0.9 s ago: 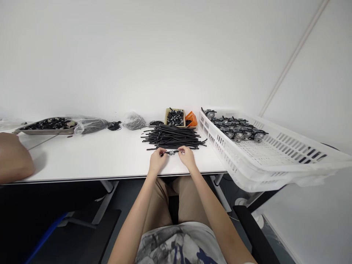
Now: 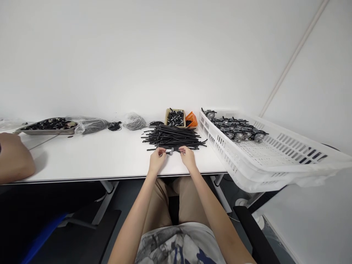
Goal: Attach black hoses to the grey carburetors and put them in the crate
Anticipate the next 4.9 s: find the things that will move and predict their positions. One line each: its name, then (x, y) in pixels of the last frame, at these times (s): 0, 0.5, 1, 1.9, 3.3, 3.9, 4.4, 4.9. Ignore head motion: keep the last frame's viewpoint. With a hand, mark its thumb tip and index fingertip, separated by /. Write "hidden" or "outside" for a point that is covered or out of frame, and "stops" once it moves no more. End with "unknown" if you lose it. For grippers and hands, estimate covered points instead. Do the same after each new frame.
left hand: (164, 154)/(166, 151) (164, 153)/(166, 151) (165, 155)/(166, 151) (165, 155)/(167, 152) (152, 149)/(152, 147) (132, 148)/(119, 148) (135, 142)/(126, 135) (103, 147)/(105, 140)

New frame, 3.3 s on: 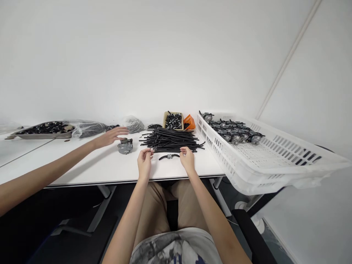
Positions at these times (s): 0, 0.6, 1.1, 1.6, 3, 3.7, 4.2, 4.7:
grey carburetor: (125, 147) (125, 146) (126, 144) (124, 149) (166, 169) (171, 159) stops
short black hose with filter: (174, 155) (173, 155) (175, 153) (175, 153) (174, 153) (177, 152) (177, 149) (178, 149)
left hand: (150, 152)/(150, 150) (130, 151)/(117, 152) (133, 146)/(124, 139) (101, 151)/(103, 144) (167, 158)/(170, 160) (169, 156)/(167, 146) (174, 165)/(169, 150) (172, 164)/(169, 151)

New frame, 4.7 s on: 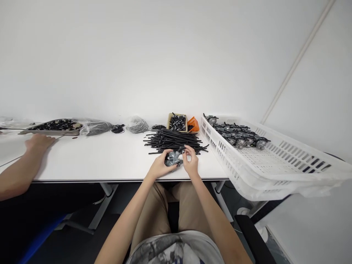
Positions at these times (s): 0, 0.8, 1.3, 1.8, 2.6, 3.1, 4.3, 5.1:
right hand: (184, 153)/(184, 146) (178, 152)/(176, 150) (179, 155)/(178, 152) (180, 154)/(179, 152) (179, 155)/(178, 153) (179, 155)/(178, 152) (178, 154)/(177, 151) (179, 156)/(182, 154)

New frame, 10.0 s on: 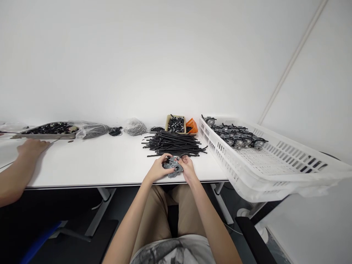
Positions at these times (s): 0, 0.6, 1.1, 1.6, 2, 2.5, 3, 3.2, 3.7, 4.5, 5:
left hand: (174, 169)/(173, 158) (174, 169)/(173, 158) (174, 169)/(173, 158) (174, 169)/(173, 158) (174, 170)/(173, 158) (174, 169)/(173, 158) (174, 168)/(174, 156) (174, 168)/(174, 156) (174, 168)/(174, 157) (174, 168)/(174, 157) (173, 168)/(170, 150)
right hand: (178, 157)/(179, 157) (179, 158)/(176, 157) (178, 158)/(176, 157) (178, 158)/(176, 157) (179, 158)/(176, 158) (179, 156)/(179, 152) (181, 157)/(179, 157) (181, 157)/(179, 157) (189, 149)/(183, 148) (181, 155)/(179, 151) (173, 162)/(174, 155)

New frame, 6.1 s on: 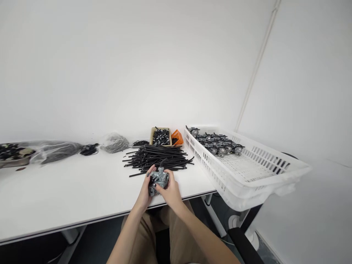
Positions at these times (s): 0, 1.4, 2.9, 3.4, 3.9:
grey carburetor: (158, 181) (212, 153) (221, 151) stops
short black hose with filter: hidden (159, 180) (152, 182) (157, 158) (157, 160)
left hand: (148, 173)/(153, 165) (162, 177)/(164, 175) (160, 201)/(151, 202) (159, 164)/(155, 156) (158, 163)/(157, 160)
right hand: (155, 186)/(162, 172) (212, 161)/(208, 153) (154, 182)/(149, 180) (159, 152)/(161, 150) (159, 156)/(160, 154)

